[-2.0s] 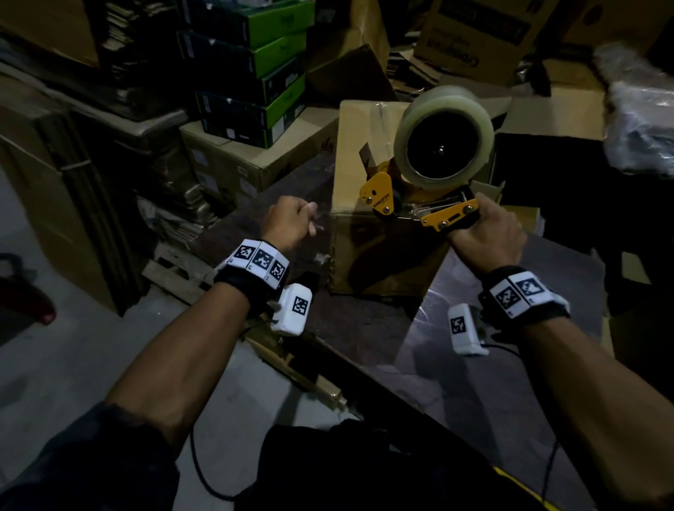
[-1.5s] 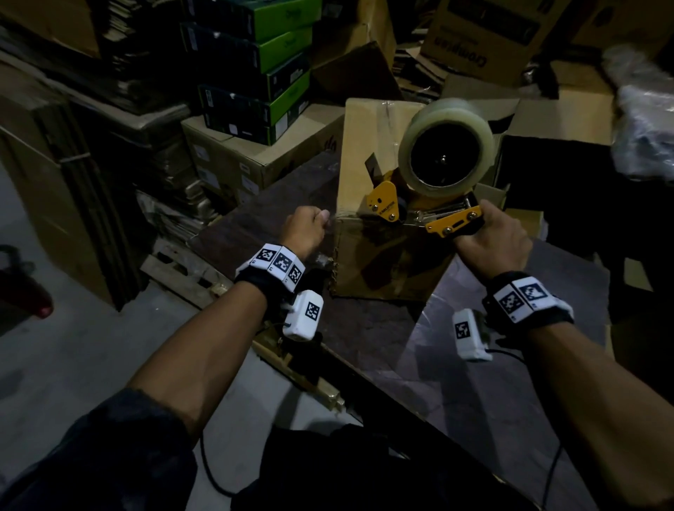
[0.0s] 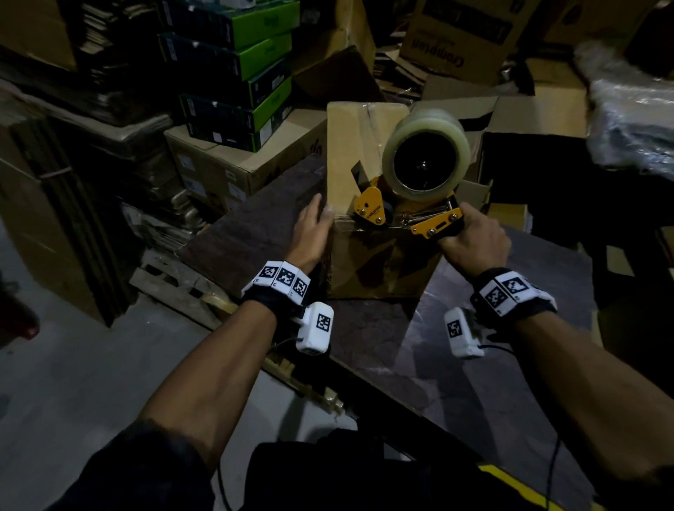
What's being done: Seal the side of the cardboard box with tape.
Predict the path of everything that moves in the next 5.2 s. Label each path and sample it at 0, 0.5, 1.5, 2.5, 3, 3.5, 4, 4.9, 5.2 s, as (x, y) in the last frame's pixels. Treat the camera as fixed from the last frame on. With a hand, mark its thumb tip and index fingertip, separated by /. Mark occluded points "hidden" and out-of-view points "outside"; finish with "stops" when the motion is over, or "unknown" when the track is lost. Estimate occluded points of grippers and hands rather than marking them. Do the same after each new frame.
yellow tape dispenser with clear tape roll: (417, 188) (449, 172) (599, 171) (579, 192) (575, 197) (557, 191) (536, 264) (535, 284) (535, 284)
brown cardboard box with taped seam: (371, 216) (371, 216) (371, 216) (371, 216) (371, 216) (371, 216) (371, 216) (371, 216) (382, 195)
left hand: (330, 207)/(319, 194) (333, 207)/(333, 203) (332, 207)/(335, 203) (335, 209)/(343, 210) (334, 208)/(340, 211) (333, 207)/(337, 209) (330, 207)/(336, 211) (348, 199)/(346, 202) (345, 202)/(344, 202)
right hand: (435, 227)/(447, 224) (457, 209)/(467, 207) (541, 211)/(546, 213) (509, 237)/(512, 234) (514, 237)/(517, 243) (538, 221)/(541, 220) (507, 306)/(516, 306) (479, 260)/(497, 244) (452, 206)/(470, 199)

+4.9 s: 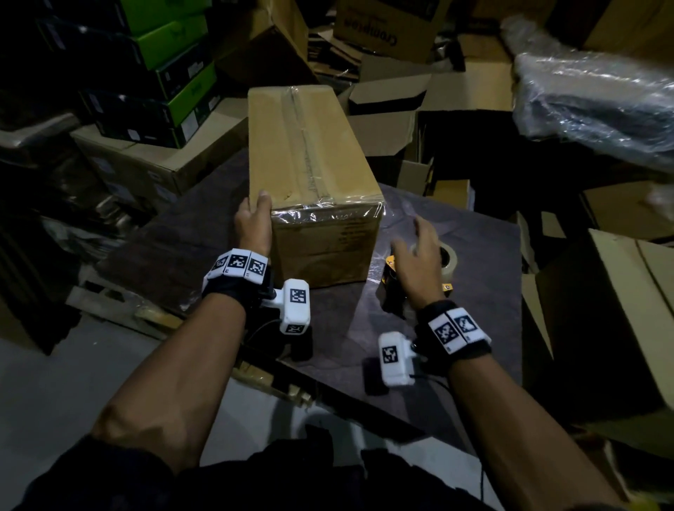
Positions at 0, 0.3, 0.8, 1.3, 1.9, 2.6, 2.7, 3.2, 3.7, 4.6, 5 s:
left hand: (264, 192)/(266, 195) (262, 196)/(265, 196) (262, 194)/(257, 194) (272, 200)/(262, 197) (270, 202)/(263, 199) (293, 220)/(249, 201) (286, 220)/(249, 200) (268, 216)/(247, 203) (264, 214)/(245, 198) (256, 211)/(247, 197) (254, 211)/(245, 199)
right hand: (401, 243)/(418, 225) (367, 190)/(388, 181) (350, 181)/(379, 197) (342, 188)/(377, 192) (358, 196)/(377, 186) (320, 215)/(373, 192) (334, 219)/(372, 192) (364, 221)/(370, 215) (342, 213)/(386, 194) (381, 225)/(376, 213) (374, 223)/(370, 220)

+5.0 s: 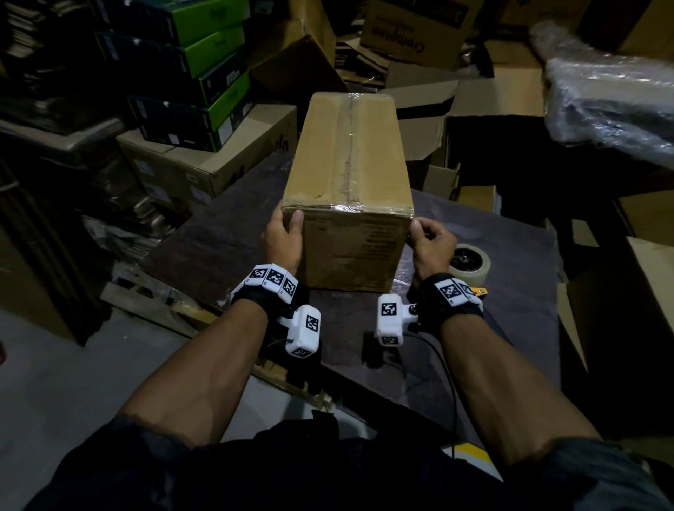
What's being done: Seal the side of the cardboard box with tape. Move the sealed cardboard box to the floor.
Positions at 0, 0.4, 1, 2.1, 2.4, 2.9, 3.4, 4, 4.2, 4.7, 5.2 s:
brown cardboard box with taped seam: (349, 191) (349, 191) (342, 202) (343, 227) (347, 226) (327, 205) (204, 275) (38, 465) (23, 462) (58, 395) (101, 371)
left hand: (296, 211)/(287, 200) (292, 212)/(290, 201) (268, 215)/(282, 232) unknown
right hand: (412, 225)/(407, 223) (412, 228)/(407, 222) (401, 223)/(396, 222) (377, 159)/(386, 165) (371, 158)/(375, 168) (332, 162)/(358, 169) (228, 262)/(247, 212) (16, 490)/(40, 402) outside/(15, 396) (29, 376)/(56, 337) (92, 365)/(99, 343)

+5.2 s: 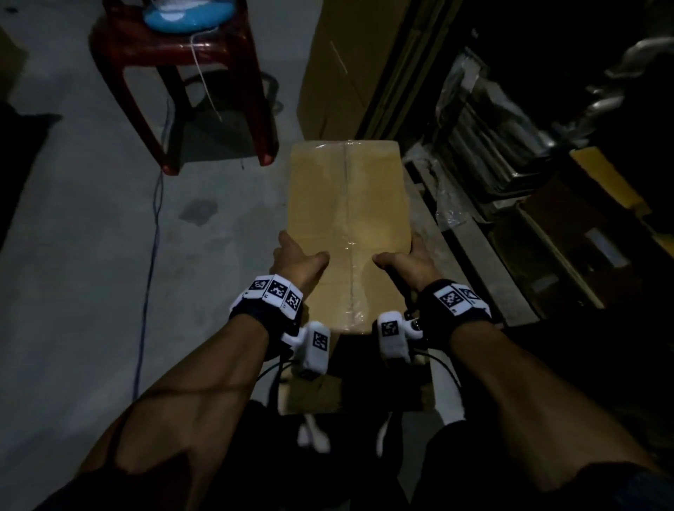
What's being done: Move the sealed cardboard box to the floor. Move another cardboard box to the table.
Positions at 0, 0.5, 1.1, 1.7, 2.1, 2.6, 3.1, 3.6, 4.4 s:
brown cardboard box with taped seam: (351, 263) (362, 264) (375, 255) stops
left hand: (329, 251)/(285, 233) (347, 274)/(330, 247) (476, 194)/(449, 184) unknown
right hand: (372, 258)/(393, 231) (390, 261)/(406, 242) (612, 234)/(601, 212) unknown

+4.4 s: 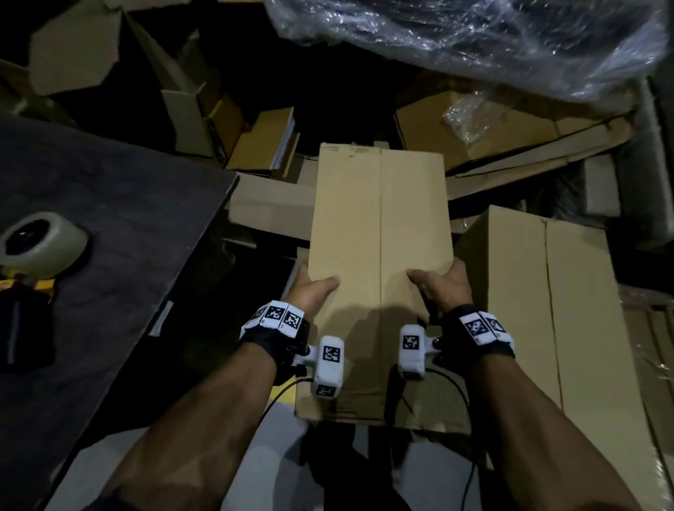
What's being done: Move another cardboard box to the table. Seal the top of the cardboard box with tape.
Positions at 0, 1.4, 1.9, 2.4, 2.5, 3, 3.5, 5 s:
yellow tape dispenser with clear tape roll: (34, 269) (34, 269) (34, 269) (34, 269) (34, 269) (34, 269) (42, 269) outside
plain cardboard box with closed flaps: (379, 279) outside outside outside outside outside outside outside
right hand: (411, 271)/(445, 263) outside outside outside outside outside outside outside

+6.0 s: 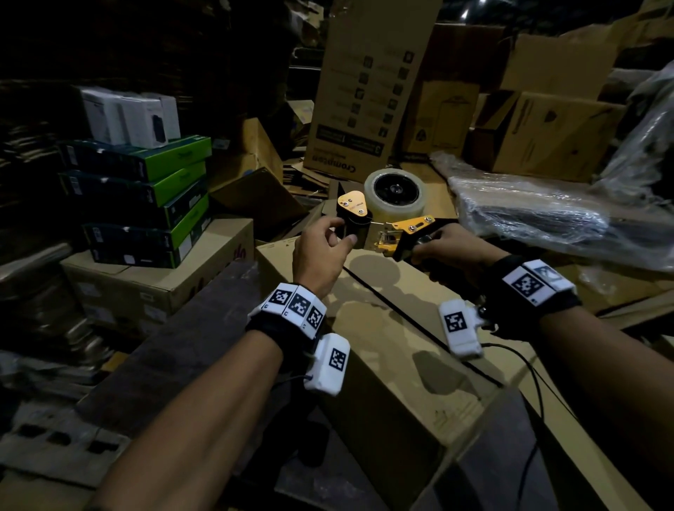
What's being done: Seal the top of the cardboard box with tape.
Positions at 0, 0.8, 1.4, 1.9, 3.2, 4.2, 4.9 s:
yellow tape dispenser with clear tape roll: (388, 211) (386, 216) (376, 215) (371, 214) (350, 188) (342, 203) (349, 212)
left hand: (352, 233)/(344, 218) (326, 239)/(348, 254) (342, 269)/(349, 270) (280, 294)/(288, 295) (294, 218)/(288, 221) (307, 245)/(305, 246) (311, 229)/(312, 235)
right hand: (412, 258)/(415, 261) (414, 260)/(418, 262) (403, 255)/(417, 245) (398, 248)/(412, 258) (366, 228)/(385, 225) (349, 235)/(369, 233) (355, 243)/(380, 242)

